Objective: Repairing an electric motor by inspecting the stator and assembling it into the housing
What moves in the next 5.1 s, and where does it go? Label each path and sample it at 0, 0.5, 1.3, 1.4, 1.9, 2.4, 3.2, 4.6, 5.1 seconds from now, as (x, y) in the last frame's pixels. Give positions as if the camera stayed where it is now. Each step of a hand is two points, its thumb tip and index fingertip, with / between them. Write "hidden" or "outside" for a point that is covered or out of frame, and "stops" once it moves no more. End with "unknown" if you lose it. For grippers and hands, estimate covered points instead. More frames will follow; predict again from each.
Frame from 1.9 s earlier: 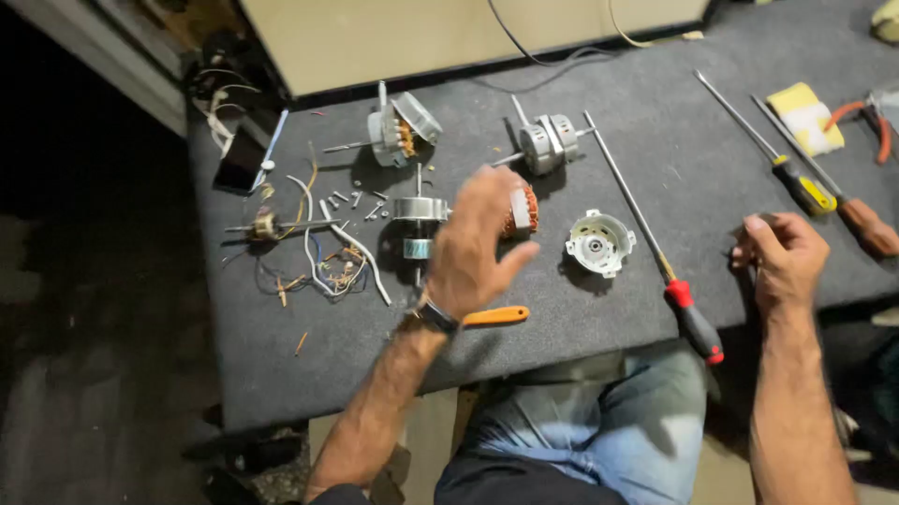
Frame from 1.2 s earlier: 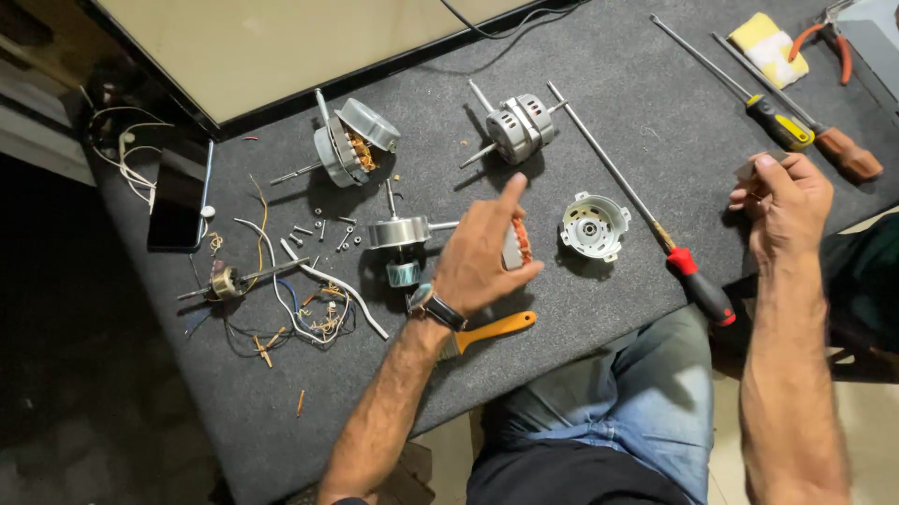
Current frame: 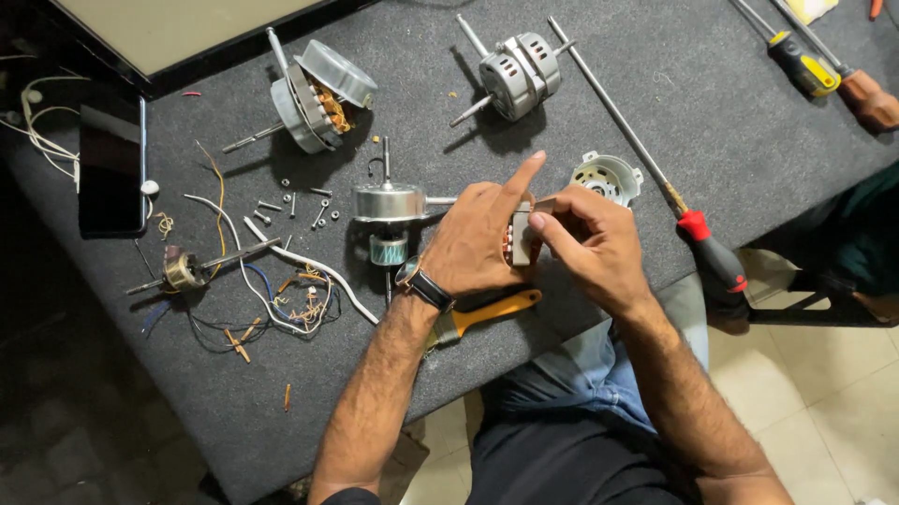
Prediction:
small piece of sandpaper: (544, 208) (537, 218) (541, 210) (543, 221) (542, 216) (538, 233) (541, 221) (539, 223) (535, 230)
left hand: (545, 275)/(537, 159) (542, 270)/(530, 157) (540, 266)/(543, 197) (538, 264)/(542, 199) stops
right hand: (536, 213)/(533, 214) (528, 229)/(531, 227) (537, 218)/(539, 224) (536, 229)/(535, 232) (534, 224)/(535, 230) (528, 240)/(530, 248) (535, 227)/(535, 233) (533, 229)/(535, 240) (529, 237)/(533, 244)

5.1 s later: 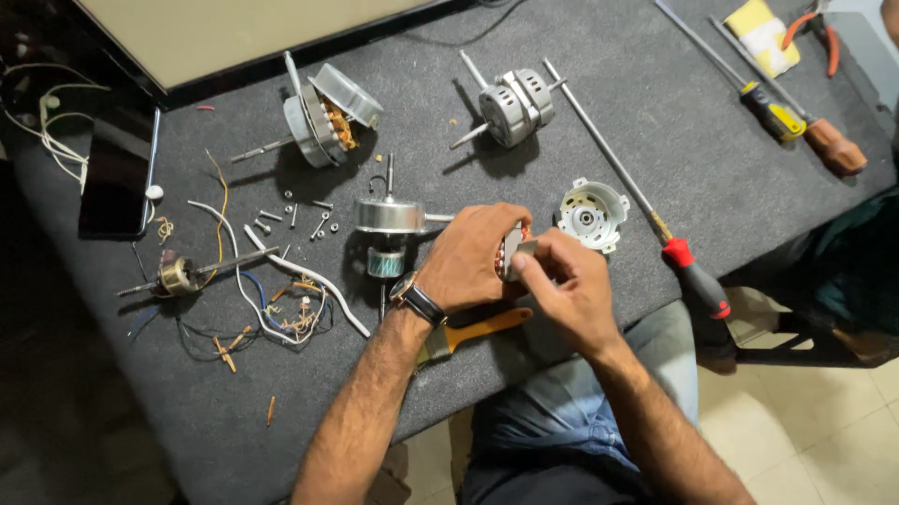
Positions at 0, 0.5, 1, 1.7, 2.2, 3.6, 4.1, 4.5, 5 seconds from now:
small piece of sandpaper: (528, 248) (529, 231) (546, 246) (558, 248) (559, 247) (557, 250) (555, 247) (556, 246) (565, 249)
left hand: (530, 277)/(535, 221) (529, 283)/(532, 221) (535, 292)/(536, 209) (540, 292)/(539, 194) (542, 287)/(540, 187) (547, 279)/(536, 189) (545, 286)/(538, 182) (544, 295)/(541, 186) (533, 271)/(526, 176)
right hand: (522, 255)/(525, 261) (526, 236)/(523, 243) (534, 253)/(535, 263) (551, 252)/(555, 259) (549, 253)/(552, 259) (550, 254)/(559, 267) (548, 251)/(551, 255) (548, 253)/(549, 256) (560, 253)/(557, 258)

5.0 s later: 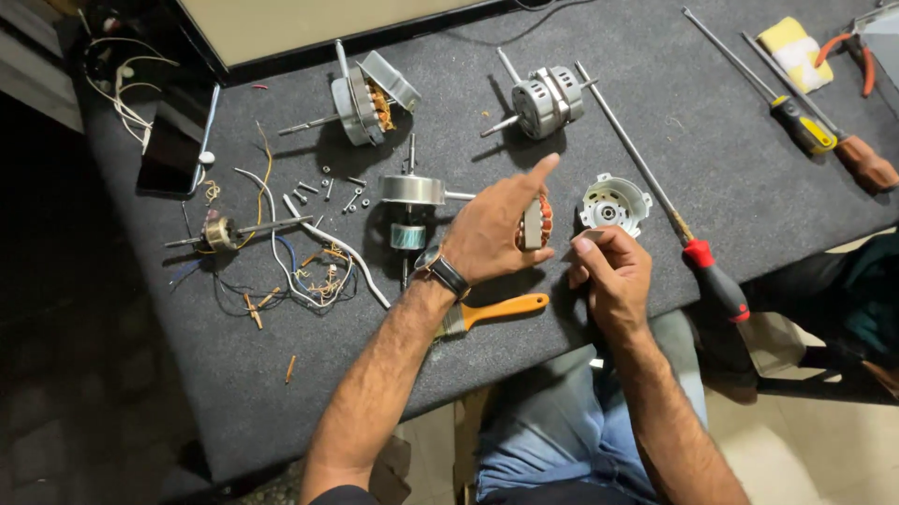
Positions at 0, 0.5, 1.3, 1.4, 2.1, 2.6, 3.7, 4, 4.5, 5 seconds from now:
small piece of sandpaper: (586, 236) (604, 232) (596, 231) (592, 230) (574, 204) (560, 205) stops
left hand: (553, 255)/(553, 158) (556, 260)/(568, 169) (554, 259)/(556, 151) (556, 258)/(555, 149) (556, 253)/(555, 155) stops
right hand: (580, 239)/(578, 245) (606, 236)/(597, 241) (597, 234)/(589, 236) (596, 235)/(588, 234) (568, 210)/(564, 210) (556, 210)/(555, 206) (548, 216)/(546, 215) stops

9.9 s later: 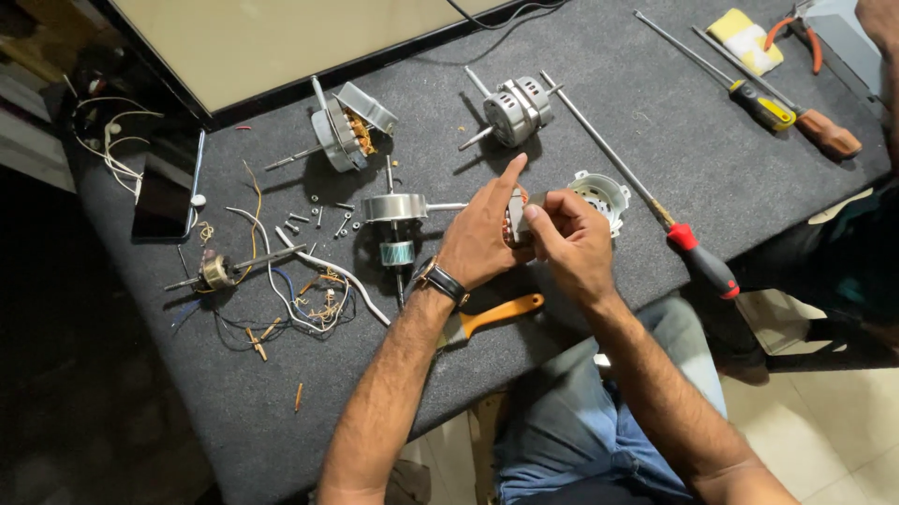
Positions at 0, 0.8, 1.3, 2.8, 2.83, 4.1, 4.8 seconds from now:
copper-wound motor stator: (517, 217) (518, 219) (519, 220) (529, 237) (529, 237) (522, 224) (519, 220)
small piece of sandpaper: (537, 199) (549, 224) (574, 237) (572, 239) (572, 239) (584, 234) (588, 232)
left hand: (541, 249)/(520, 157) (545, 249)/(521, 159) (548, 245)/(537, 173) (511, 220)/(531, 159) (511, 221)/(532, 160) (550, 271)/(536, 159) (536, 257)/(526, 156)
right hand: (532, 209)/(532, 212) (542, 231)/(541, 234) (573, 244)/(572, 246) (568, 249)/(566, 251) (568, 249)/(566, 251) (581, 241)/(577, 243) (578, 241)/(580, 236)

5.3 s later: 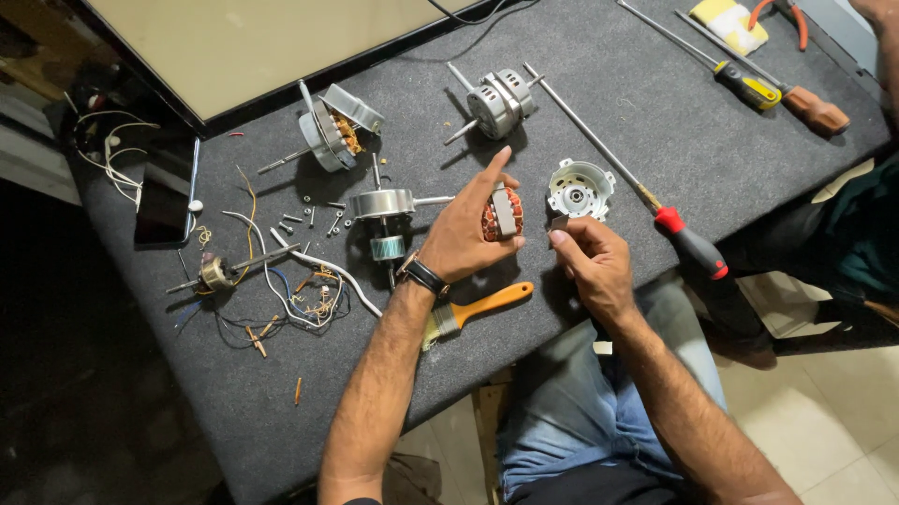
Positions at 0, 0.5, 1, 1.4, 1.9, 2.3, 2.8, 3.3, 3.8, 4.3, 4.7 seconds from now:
copper-wound motor stator: (503, 213) (514, 230) (514, 230) (514, 228) (510, 235) (513, 232) (510, 234) (514, 239) (516, 233) stops
left hand: (523, 247)/(507, 151) (537, 272)/(524, 164) (534, 276)/(530, 206) (539, 263)/(531, 201) (516, 203)/(533, 205) (531, 226)/(539, 199) (511, 200)/(529, 207) (514, 205)/(531, 211) (512, 196)/(530, 206) (524, 189)/(534, 195) (516, 190)/(531, 199)

